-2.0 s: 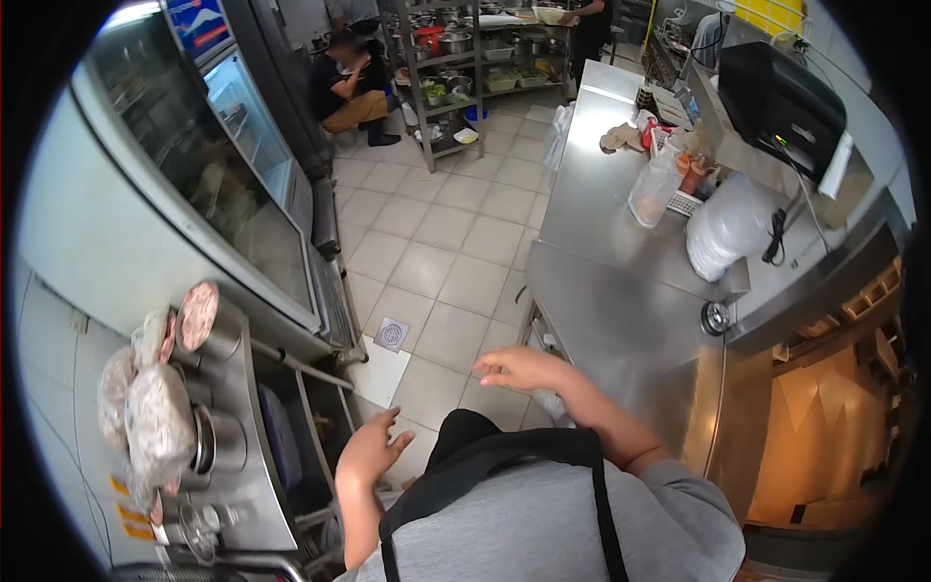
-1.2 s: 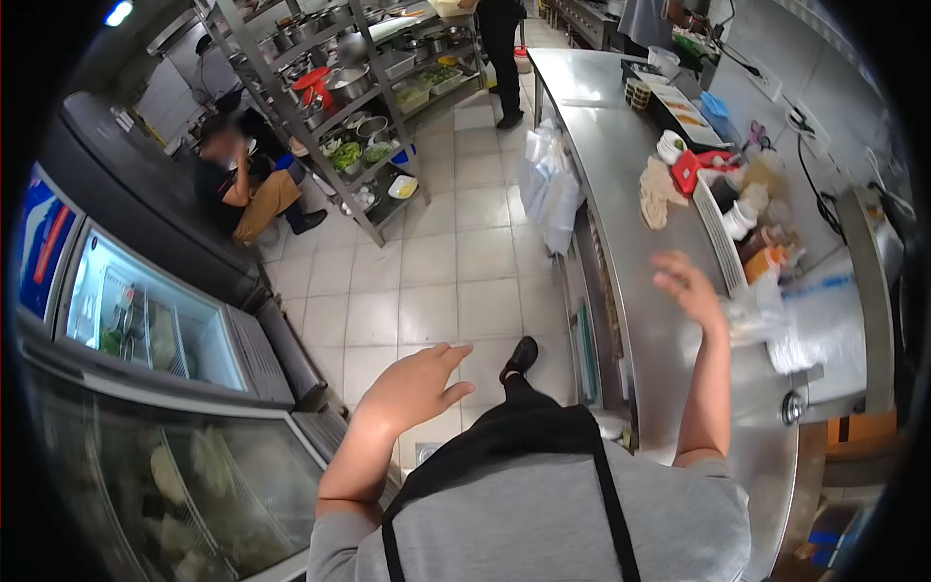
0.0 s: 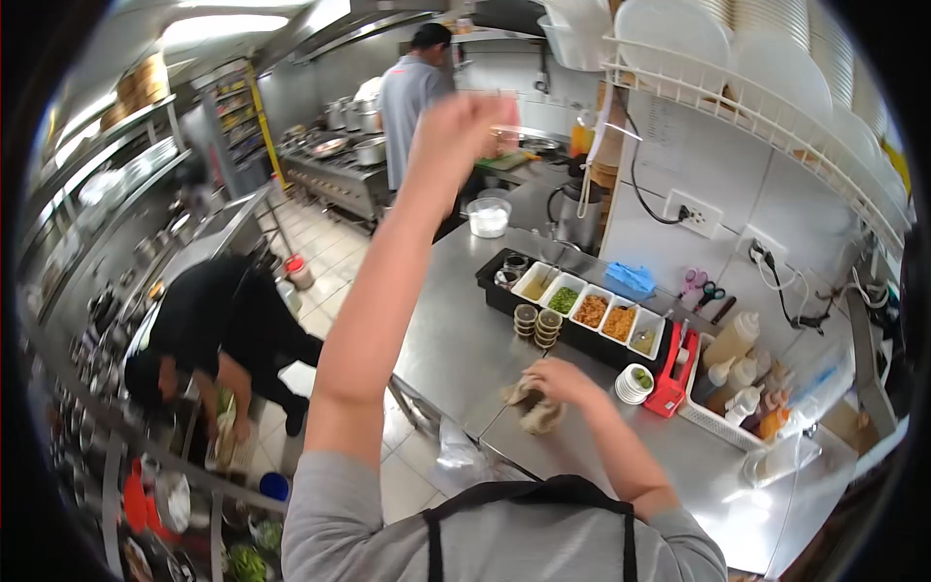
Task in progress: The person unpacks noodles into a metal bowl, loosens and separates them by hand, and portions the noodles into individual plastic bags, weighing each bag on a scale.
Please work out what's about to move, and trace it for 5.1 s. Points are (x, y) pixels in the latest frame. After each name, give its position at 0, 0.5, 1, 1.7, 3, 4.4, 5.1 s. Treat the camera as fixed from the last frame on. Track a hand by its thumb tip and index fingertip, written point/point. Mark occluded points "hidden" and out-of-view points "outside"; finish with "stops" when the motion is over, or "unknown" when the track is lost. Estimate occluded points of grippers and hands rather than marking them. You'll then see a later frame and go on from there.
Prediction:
beige cleaning cloth: (535, 404) (568, 391) (568, 391) (568, 391) (568, 391) hidden hidden
left hand: (505, 109)/(507, 114) (531, 1)/(535, 8) outside/(533, 4) outside unknown
right hand: (535, 384)/(525, 375) (665, 449)/(672, 434) (689, 453)/(701, 433) (701, 487)/(714, 467) unknown

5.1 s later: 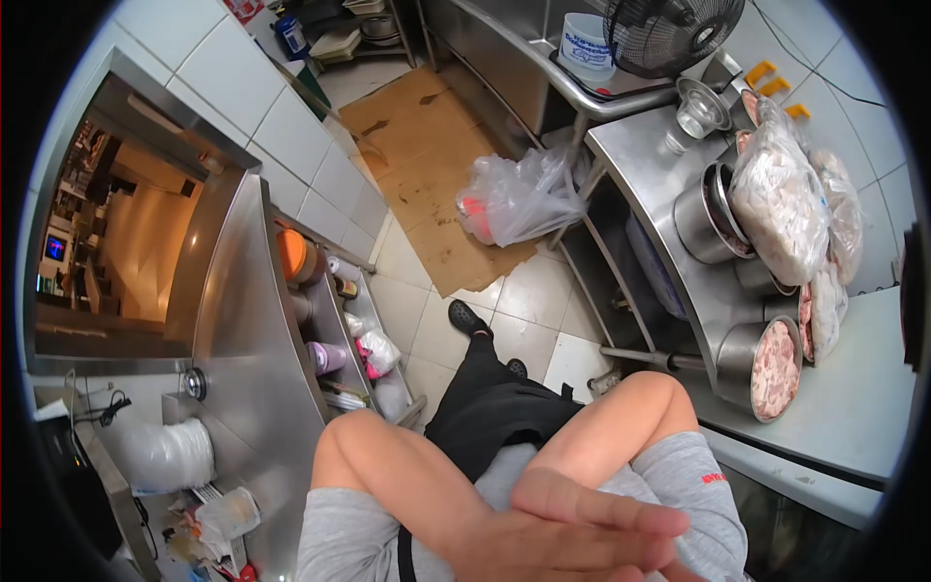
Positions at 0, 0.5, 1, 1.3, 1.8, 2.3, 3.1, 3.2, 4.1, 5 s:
white paper napkin: hidden (531, 160) (428, 41) (531, 156) (533, 172) hidden hidden hidden hidden hidden
left hand: outside/(635, 578) (411, 279)/(464, 95) (424, 84)/(430, 23) (419, 121)/(424, 98) (393, 70)/(394, 67) outside outside outside outside outside
right hand: (611, 572)/outside (501, 190)/(498, 171) (441, 56)/(432, 42) (543, 156)/(536, 153) (540, 166)/(533, 166) (532, 157)/(539, 162) outside (486, 8)/(487, 10) (494, 32)/(501, 35) (494, 26)/(501, 29)

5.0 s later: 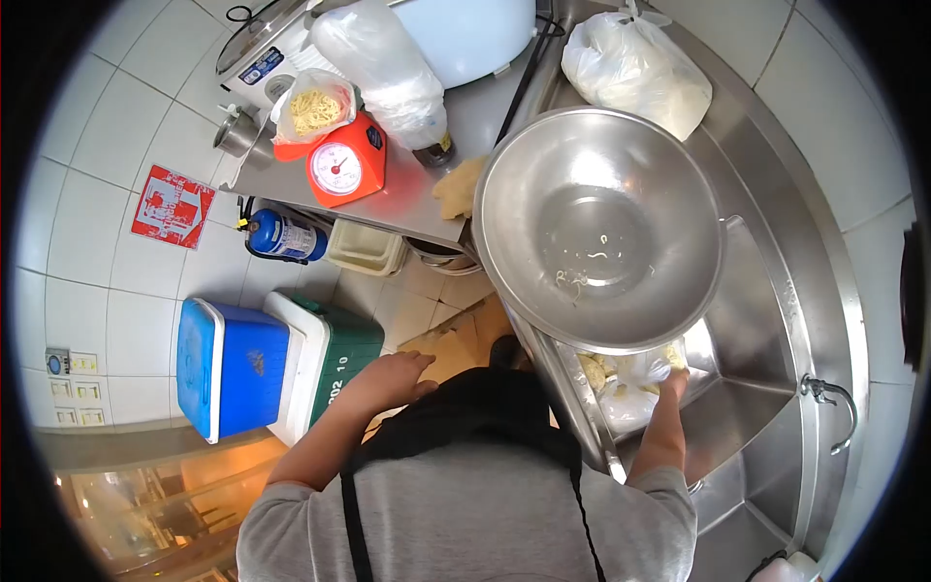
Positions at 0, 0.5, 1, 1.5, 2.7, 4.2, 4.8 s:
bunch of yellow noodles: (668, 358) (665, 390) (745, 410) (677, 222) (612, 236) (627, 220) (611, 209)
clear plastic noodle wrapper: (668, 358) (664, 392) (740, 421) (677, 217) (617, 227) (626, 222) (598, 234)
left hand: (434, 386)/(430, 358) (441, 354)/(453, 325) (652, 360)/(675, 340) (641, 133)/(655, 147) (657, 193)/(645, 200) (589, 253)/(603, 258) (547, 223)/(551, 227)
right hand: (668, 368)/(677, 370) (670, 392)/(687, 386) (760, 468)/(767, 443) (690, 280)/(680, 256) (651, 167)/(648, 164) (699, 179)/(692, 173) (653, 268)/(648, 245)

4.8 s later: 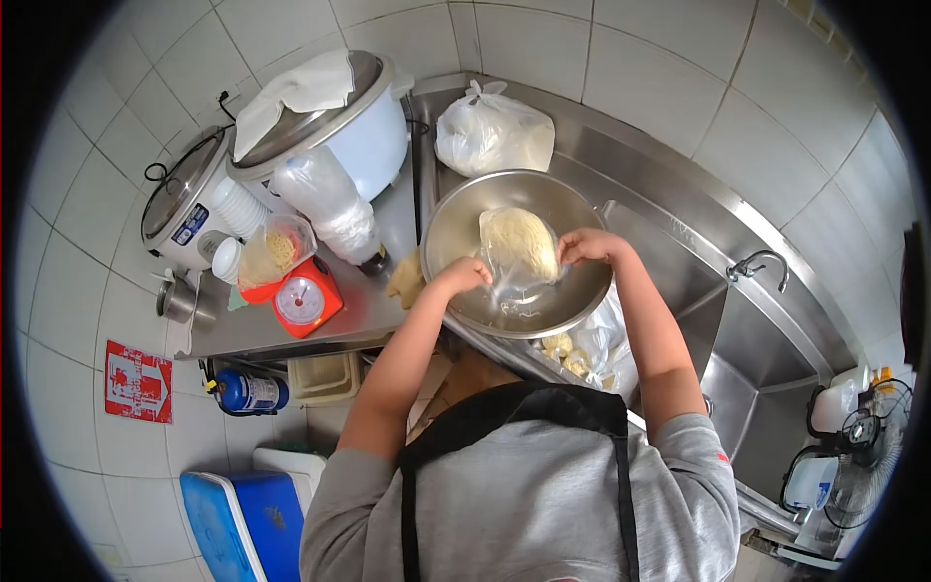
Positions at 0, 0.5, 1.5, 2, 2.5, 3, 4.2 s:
bunch of yellow noodles: (519, 244) (503, 284) (504, 270) (520, 278) (511, 277) (490, 269) (513, 273)
clear plastic noodle wrapper: (519, 265) (509, 290) (524, 245) (704, 288) (629, 357) hidden hidden
left hand: (480, 276)/(485, 278) (482, 231)/(474, 235) (508, 182)/(500, 190) (505, 299)/(493, 274) (479, 275)/(478, 264) (467, 256)/(455, 239) (509, 236)/(501, 249)
right hand: (567, 267)/(555, 255) (525, 285)/(530, 276) (534, 206)/(524, 194) (714, 258)/(707, 241) (660, 292)/(670, 275) (469, 290)/(483, 232) (498, 230)/(515, 252)

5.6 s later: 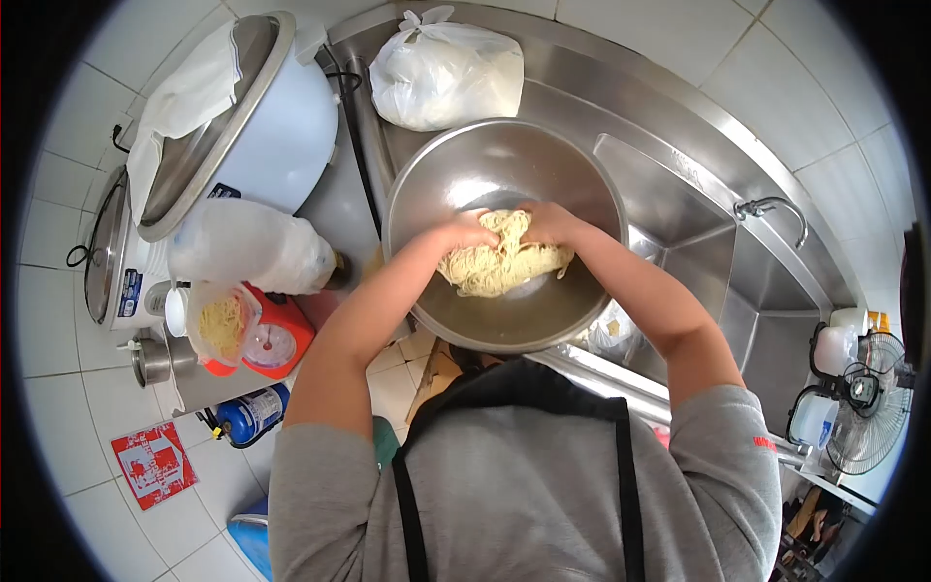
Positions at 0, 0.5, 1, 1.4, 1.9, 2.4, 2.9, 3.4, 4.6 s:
bunch of yellow noodles: (503, 258) (512, 261) (510, 267) (511, 259) (502, 234) (504, 245) (489, 254) (497, 231) (498, 249)
left hand: (500, 249)/(495, 223) (497, 308)/(495, 210) (516, 269)/(510, 214) (516, 274)/(491, 176) (494, 204)/(477, 175) (501, 204)/(497, 177) (474, 271)/(453, 206) (435, 194)/(422, 176) (465, 275)/(460, 208)
right hand: (516, 246)/(517, 214) (538, 278)/(533, 203) (530, 272)/(522, 206) (520, 249)/(503, 221) (515, 206)/(521, 176) (512, 189)/(510, 182) (522, 245)/(515, 190) (534, 202)/(517, 159) (527, 189)/(543, 194)

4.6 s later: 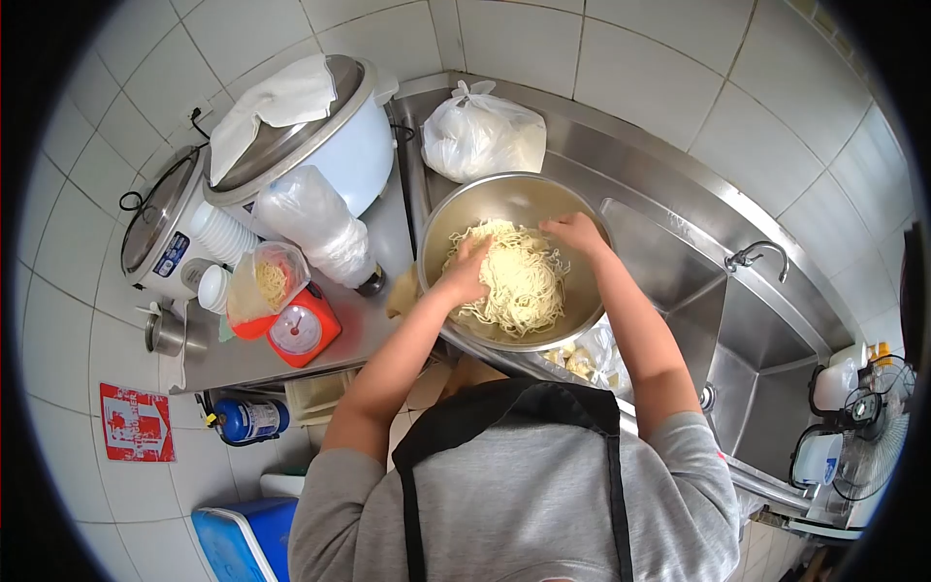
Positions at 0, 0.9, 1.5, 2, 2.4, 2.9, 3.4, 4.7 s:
bunch of yellow noodles: (512, 275) (508, 257) (512, 264) (503, 281) (516, 230) (524, 242) (518, 257) (514, 285)
left hand: (483, 293)/(485, 238) (478, 209)/(499, 207) (489, 232)/(481, 213) (486, 233)/(481, 214) (467, 182)/(500, 188) (484, 191)/(491, 193) (511, 196)/(512, 165) (510, 258)/(515, 223)
right hand: (539, 226)/(553, 235) (501, 228)/(511, 219) (542, 251)/(540, 235) (488, 249)/(493, 210) (517, 176)/(521, 141) (568, 206)/(564, 176) (527, 182)/(515, 153) (532, 236)/(521, 225)

